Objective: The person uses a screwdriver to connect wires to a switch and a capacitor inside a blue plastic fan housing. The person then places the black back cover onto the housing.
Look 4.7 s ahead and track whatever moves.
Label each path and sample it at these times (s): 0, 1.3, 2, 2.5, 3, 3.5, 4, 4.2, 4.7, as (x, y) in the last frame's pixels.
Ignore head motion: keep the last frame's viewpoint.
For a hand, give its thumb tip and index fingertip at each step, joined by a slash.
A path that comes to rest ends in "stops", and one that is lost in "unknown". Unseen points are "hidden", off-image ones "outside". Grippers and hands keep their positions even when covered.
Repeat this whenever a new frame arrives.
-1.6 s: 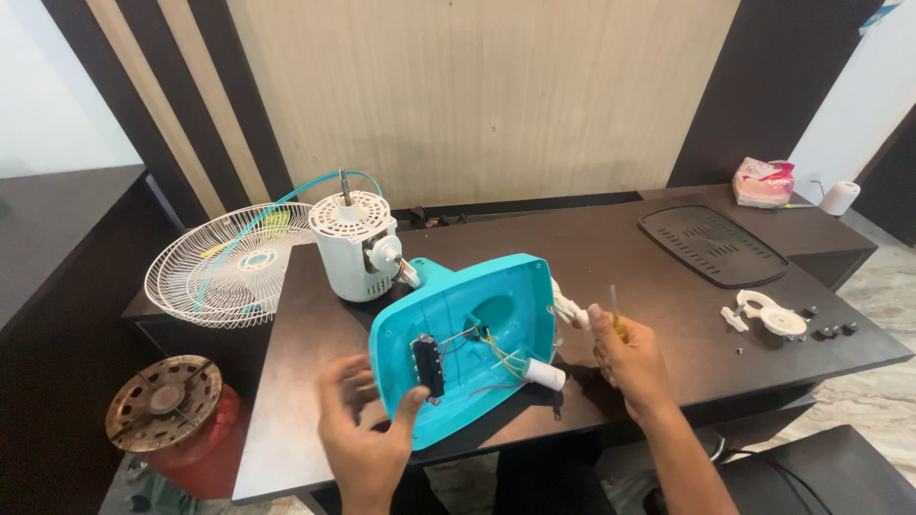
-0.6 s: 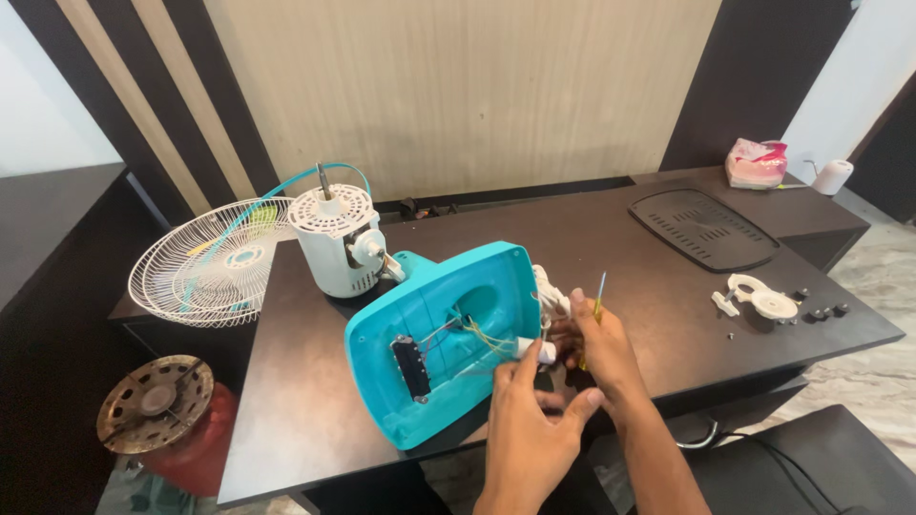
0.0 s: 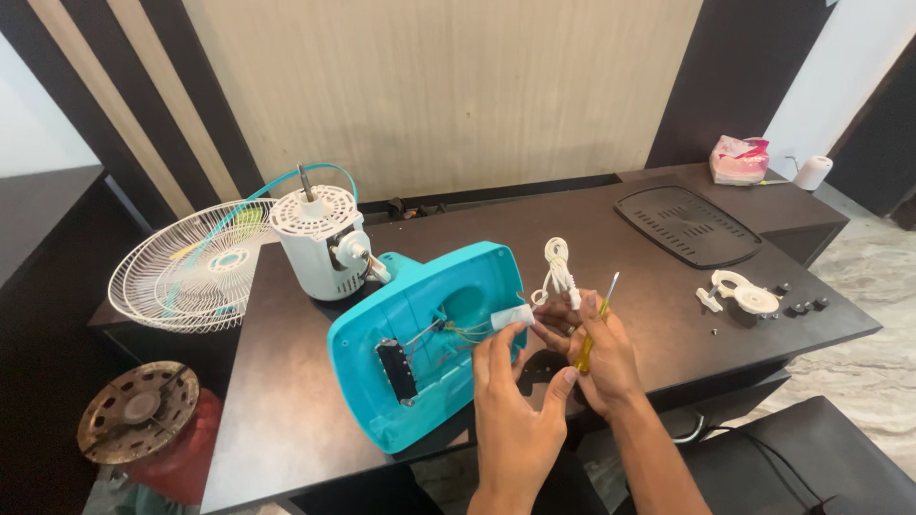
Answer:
yellow-handled screwdriver: (598, 320) (596, 319) (531, 296) (530, 298) (512, 288) (533, 297) (520, 342) (501, 350) (507, 348)
white cylindrical capacitor: (512, 318) (500, 296) (500, 296) (496, 299) (495, 303) (489, 288) (464, 313) (456, 328) (461, 324)
bundled white power cord: (558, 270) (540, 305) hidden hidden hidden hidden (535, 314) stops
left hand: (575, 370)/(522, 323) (553, 394)/(531, 355) (412, 356)/(324, 324) (430, 369)/(389, 340) (421, 375)/(381, 338) (414, 379)/(378, 347) (410, 381)/(370, 351) (411, 383)/(366, 346) (410, 380)/(357, 345)
right hand: (594, 293)/(555, 296) (574, 296)/(559, 299) (518, 295)/(507, 269) (516, 296)/(511, 280) (515, 291)/(503, 266) (496, 292)/(498, 275) (472, 335)/(477, 326) (446, 353)/(461, 324) (455, 351)/(464, 310)

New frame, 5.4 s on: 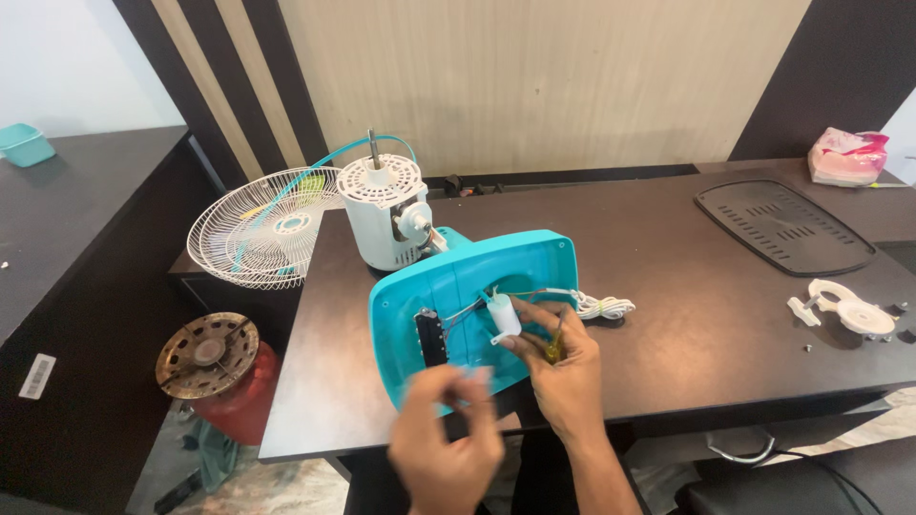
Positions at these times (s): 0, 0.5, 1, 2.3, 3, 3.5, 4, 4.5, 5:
yellow-handled screwdriver: (554, 345) (554, 346) (554, 346) (815, 344) (827, 340) (686, 331) (583, 338) (570, 343) (595, 338)
white cylindrical capacitor: (504, 315) (502, 314) (503, 314) (500, 314) (501, 313) (501, 315) (499, 315) (500, 316) (515, 332)
left hand: (487, 367)/(461, 355) (491, 347)/(485, 329) (497, 347)/(493, 323) (495, 340)/(489, 322) (496, 339)/(492, 322) (495, 341)/(487, 325) (496, 339)/(488, 323) (493, 340)/(487, 325) (506, 355)/(501, 345)
right hand: (505, 342)/(511, 302) (506, 339)/(510, 301) (504, 338)/(508, 300) (772, 342)/(794, 342) (790, 341)/(805, 349) (636, 327)/(639, 311) (548, 322)/(546, 327) (554, 314)/(540, 318) (570, 303)/(555, 310)

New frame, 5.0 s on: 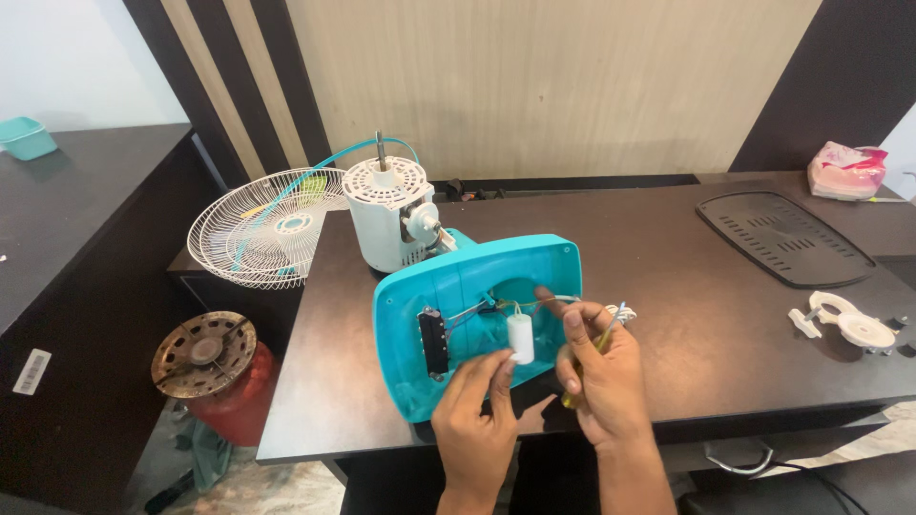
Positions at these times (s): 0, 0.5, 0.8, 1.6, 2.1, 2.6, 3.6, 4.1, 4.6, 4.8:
yellow-handled screwdriver: (601, 345) (612, 349) (613, 349) (616, 349) (621, 348) (609, 352) (614, 355) (619, 358) (621, 362) (622, 368)
white cylindrical capacitor: (521, 338) (508, 316) (514, 290) (530, 273) (558, 310) (559, 316) (578, 304) stops
left hand: (511, 360)/(507, 351) (494, 325)/(489, 317) (493, 281)/(493, 282) (511, 261)/(505, 263) (550, 298)/(541, 296) (553, 331)/(540, 298) (551, 358)/(544, 317) (528, 350)/(526, 327) (539, 335)/(527, 318) (551, 330)/(549, 308)
right hand: (576, 309)/(560, 317) (577, 319)/(569, 324) (587, 316)/(571, 324) (592, 313)/(573, 320) (582, 321)/(577, 300) (580, 324)/(558, 304) (599, 333)/(583, 292) (599, 337)/(583, 293) (602, 334)/(584, 286) (597, 338)/(583, 284)

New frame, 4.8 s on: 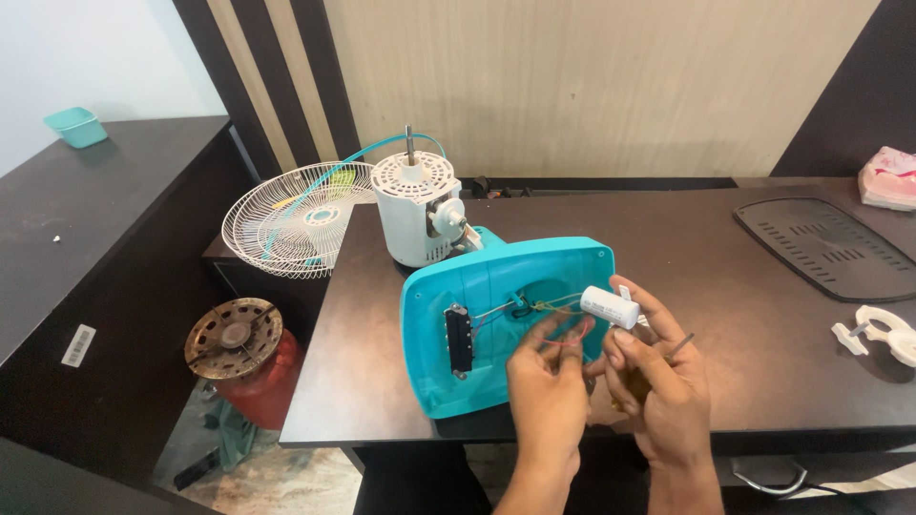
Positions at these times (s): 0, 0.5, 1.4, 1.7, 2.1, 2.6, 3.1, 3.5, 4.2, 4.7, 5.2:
yellow-handled screwdriver: (651, 372) (644, 364) (636, 354) (639, 354) (642, 349) (641, 355) (651, 392) (622, 365) (651, 367) (629, 370) (615, 358)
white cylindrical capacitor: (610, 306) (602, 307) (584, 301) (571, 314) (564, 355) (559, 360) (570, 358) (542, 388) (530, 372) (553, 357) (550, 320)
left hand: (578, 329)/(577, 307) (583, 317)/(596, 329) (589, 324)/(568, 293) (576, 328)/(559, 313) (554, 358)/(546, 340) (530, 359)/(514, 329) (552, 352)/(553, 331) (539, 342)/(550, 344) (545, 352)/(532, 328) (549, 347)/(527, 335) (516, 356)/(505, 335)
right hand: (626, 340)/(614, 285) (611, 336)/(613, 289) (602, 330)/(608, 291) (601, 325)/(598, 315) (608, 319)/(605, 305) (608, 329)/(595, 311) (646, 350)/(610, 374) (573, 336)/(563, 351) (585, 350)/(589, 344) (567, 365)/(566, 361) (556, 333)/(558, 319)

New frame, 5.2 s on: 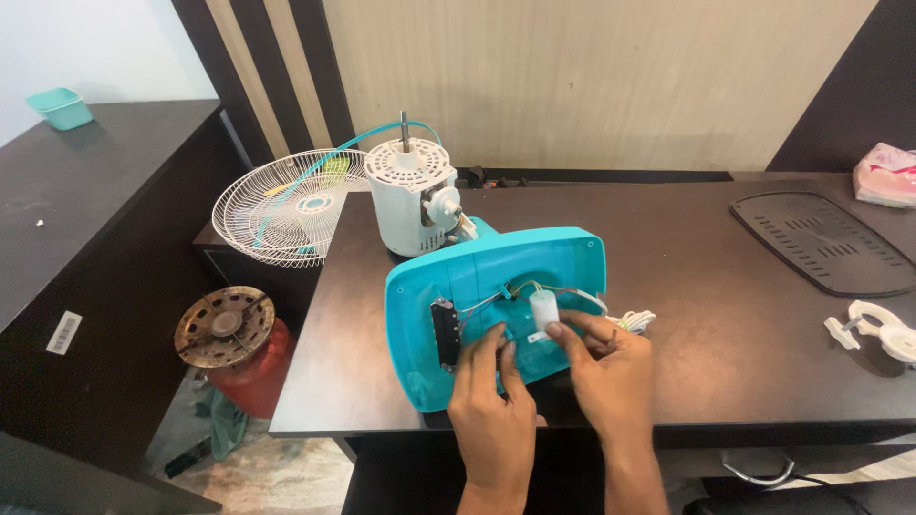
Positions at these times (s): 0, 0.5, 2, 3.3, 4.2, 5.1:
yellow-handled screwdriver: (608, 351) (588, 353) (602, 367) (581, 349) (566, 352) (567, 349)
white cylindrical capacitor: (544, 312) (531, 313) (529, 313) (533, 309) (525, 306) (526, 304)
right hand: (550, 325)/(552, 311) (534, 326)/(540, 313) (558, 335)/(566, 349) (537, 326)/(542, 310) (526, 335)/(526, 330) (526, 333)/(527, 329)

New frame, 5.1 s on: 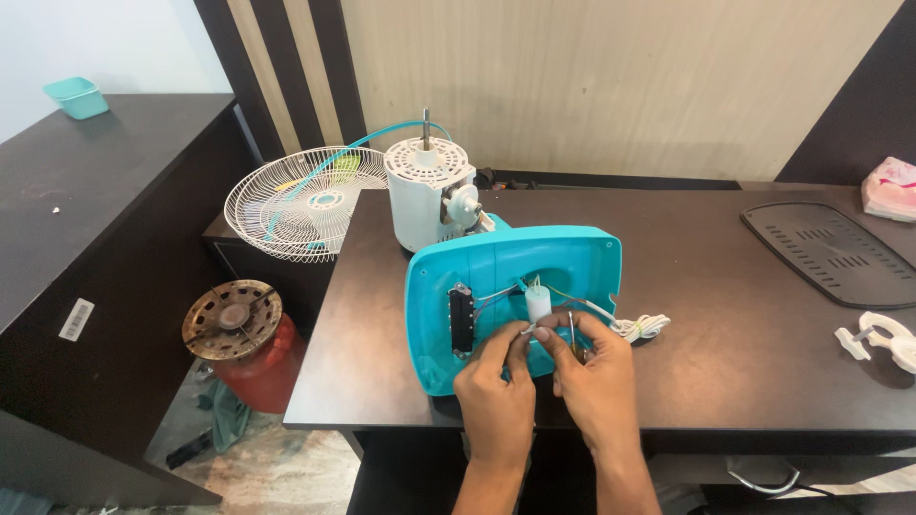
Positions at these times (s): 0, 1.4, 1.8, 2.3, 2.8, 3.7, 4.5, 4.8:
left hand: (522, 336)/(521, 324) (513, 338)/(514, 321) (513, 335)/(514, 322) (513, 336)/(514, 321) (513, 335)/(514, 321) (511, 333)/(510, 320) (519, 322)/(514, 237) (533, 320)/(557, 211)
right hand: (536, 332)/(538, 328) (531, 338)/(531, 325) (526, 338)/(528, 321) (522, 338)/(524, 322) (521, 335)/(523, 323) (513, 329)/(547, 299) (518, 326)/(576, 309) (522, 326)/(552, 311)

